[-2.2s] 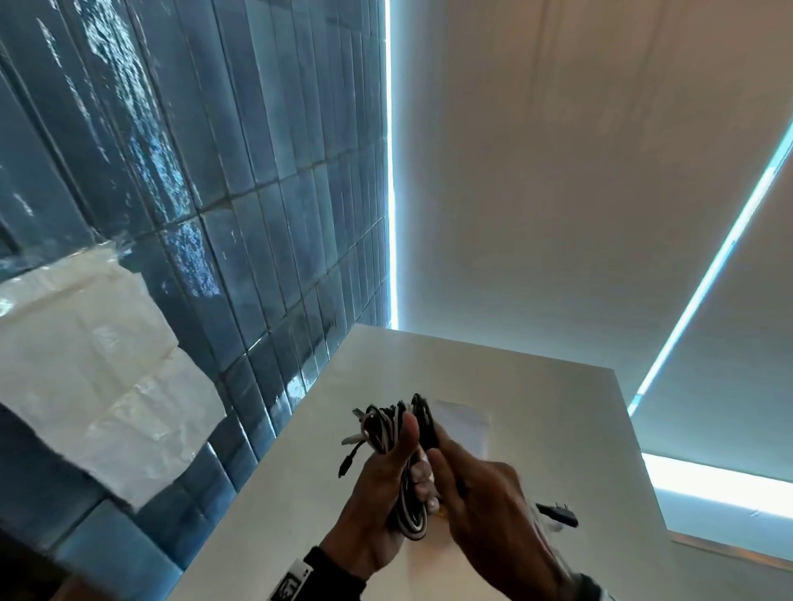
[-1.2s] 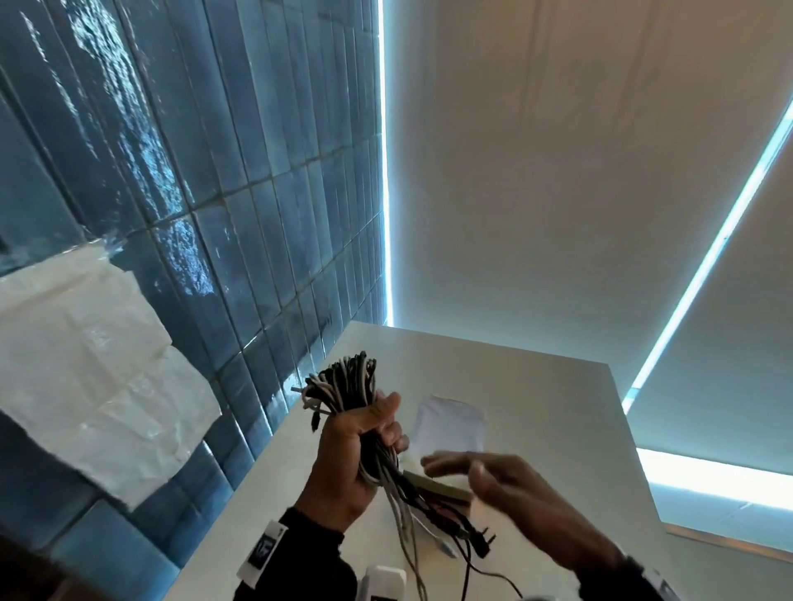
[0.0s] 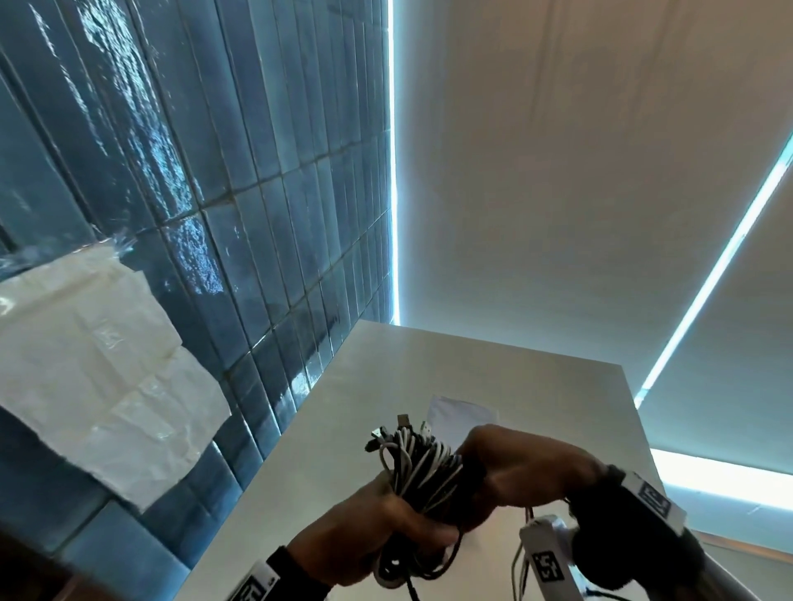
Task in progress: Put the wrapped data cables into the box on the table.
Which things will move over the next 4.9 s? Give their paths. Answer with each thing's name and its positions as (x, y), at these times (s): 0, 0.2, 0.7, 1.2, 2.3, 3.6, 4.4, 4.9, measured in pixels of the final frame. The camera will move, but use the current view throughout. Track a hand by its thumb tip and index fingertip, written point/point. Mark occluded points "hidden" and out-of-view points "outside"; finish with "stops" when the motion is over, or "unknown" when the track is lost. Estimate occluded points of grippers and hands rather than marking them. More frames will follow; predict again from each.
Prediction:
bundle of black and white data cables: (418, 498) (412, 496) (418, 501) (380, 465) (383, 429) (339, 384) (378, 458) (388, 463)
left hand: (451, 535)/(471, 496) (456, 522)/(473, 490) (457, 548)/(479, 511) (423, 485)/(414, 465) (426, 405)/(423, 411) (378, 368)/(358, 369) (415, 483)/(417, 459) (430, 481)/(431, 455)
right hand: (458, 514)/(458, 512) (451, 499)/(444, 492) (453, 508)/(452, 454) (473, 425)/(486, 444) (423, 469)/(398, 434) (414, 489)/(421, 535) (455, 406)/(475, 426) (442, 397)/(456, 409)

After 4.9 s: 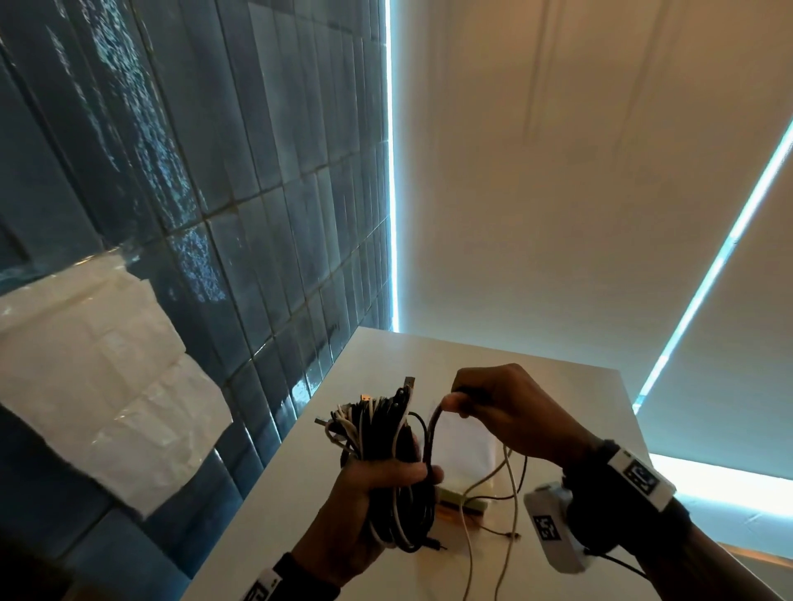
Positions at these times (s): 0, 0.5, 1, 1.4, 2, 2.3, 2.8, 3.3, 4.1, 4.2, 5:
bundle of black and white data cables: (390, 465) (397, 494) (357, 482) (386, 482) (355, 451) (332, 415) (326, 368) (333, 379) (380, 459) (381, 467) (406, 494)
left hand: (431, 482)/(432, 457) (438, 537)/(446, 492) (394, 490)/(405, 462) (439, 481)/(423, 470) (380, 438)/(394, 454) (362, 406)/(345, 410) (363, 374)/(361, 345) (365, 381)/(360, 366) (405, 483)/(412, 459) (413, 485)/(433, 452) (442, 520)/(457, 493)
right hand: (442, 400)/(455, 412) (442, 431)/(450, 436) (497, 427)/(495, 459) (450, 367)/(446, 391) (358, 480)/(349, 450) (370, 488)/(379, 493) (495, 393)/(458, 385) (368, 446)/(340, 480) (409, 457)/(409, 450) (410, 456)/(408, 439) (455, 384)/(477, 403)

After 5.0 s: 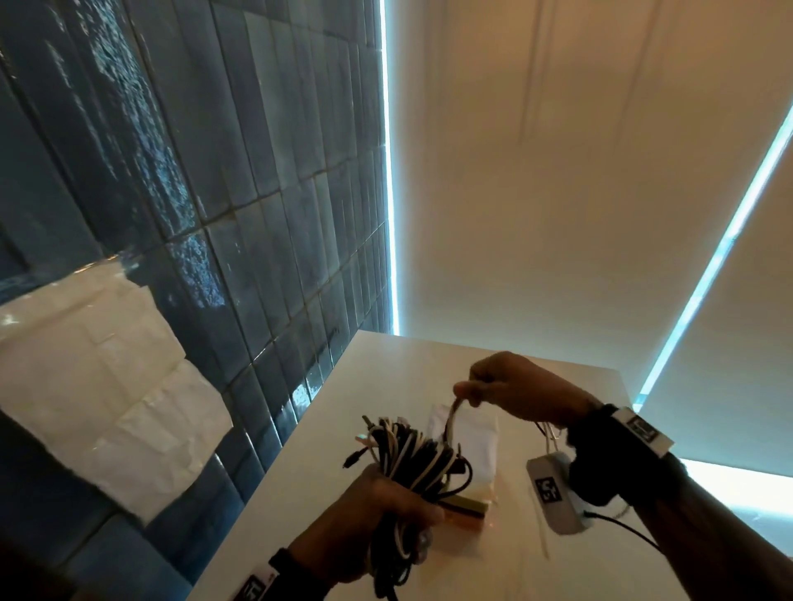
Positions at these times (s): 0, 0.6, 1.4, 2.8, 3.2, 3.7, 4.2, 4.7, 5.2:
bundle of black and white data cables: (405, 496) (407, 458) (386, 398) (409, 485) (407, 482) (394, 468) (393, 448) (370, 454) (414, 486)
left hand: (441, 521)/(455, 494) (421, 418)/(448, 424) (419, 411)/(412, 394) (434, 508)/(459, 462) (439, 503)/(459, 462) (426, 485)/(426, 456) (431, 436)/(434, 440) (404, 454)/(394, 445) (443, 517)/(443, 498)
right hand: (452, 385)/(475, 404) (420, 438)/(432, 455) (421, 471)/(394, 477) (450, 429)/(442, 436) (452, 422)/(442, 433) (475, 417)/(468, 433) (413, 471)/(399, 467) (429, 505)/(439, 520) (455, 476)/(454, 457)

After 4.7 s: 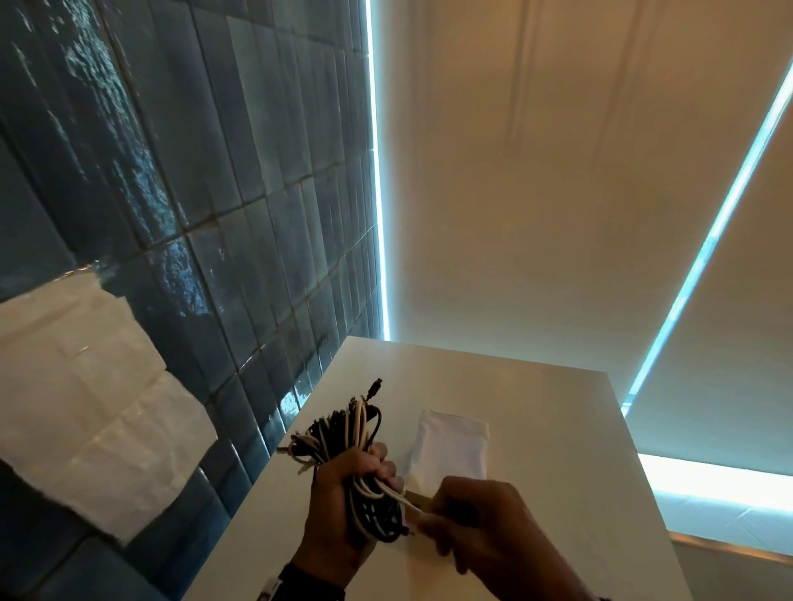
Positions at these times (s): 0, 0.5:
bundle of black and white data cables: (357, 468) (402, 500)
left hand: (392, 467)/(381, 457) (432, 532)/(431, 512)
right hand: (418, 520)/(427, 535) (444, 488)/(443, 469)

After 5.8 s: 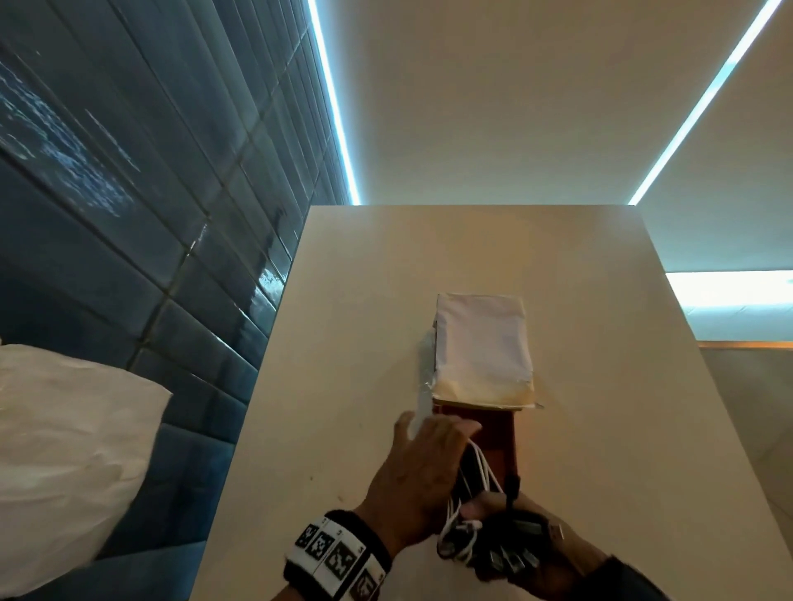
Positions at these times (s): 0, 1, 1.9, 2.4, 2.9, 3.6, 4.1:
bundle of black and white data cables: (481, 518) (460, 456) (473, 453) (473, 451) (473, 447) (475, 451) (481, 450)
left hand: (481, 491)/(473, 430) (446, 470)/(449, 466) (441, 488)/(435, 456) (450, 480)/(435, 468) (476, 508)/(455, 478) (464, 486)/(440, 468) (480, 458)/(459, 414)
right hand: (491, 512)/(467, 514) (454, 450)/(458, 433) (494, 485)/(504, 480) (487, 486)/(503, 484) (474, 473)/(499, 468) (503, 465)/(501, 465) (483, 467)/(496, 483)

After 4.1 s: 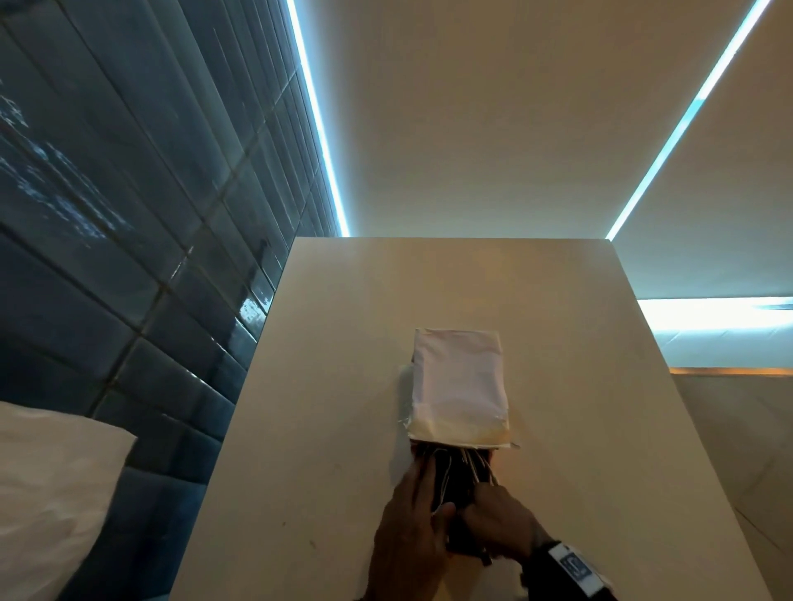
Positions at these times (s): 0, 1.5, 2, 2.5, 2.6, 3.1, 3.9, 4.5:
bundle of black and white data cables: (457, 493) (459, 498) (463, 484) (452, 479) (452, 478) (454, 476) (459, 464) (456, 456)
reddish-brown box drawer: (454, 498) (454, 498) (463, 490) (453, 488) (454, 487) (455, 486) (459, 475) (457, 463)
left hand: (454, 503)/(435, 454) (433, 488)/(429, 470) (433, 459)/(431, 459) (422, 509)/(422, 500) (423, 506)/(419, 504) (440, 500)/(426, 474) (436, 458)/(432, 448) (434, 457)/(429, 452)
right hand: (460, 510)/(473, 528) (479, 485)/(492, 497) (490, 441)/(499, 461) (479, 522)/(494, 510) (476, 519)/(490, 509) (475, 508)/(479, 504) (487, 451)/(492, 477) (479, 475)/(495, 464)

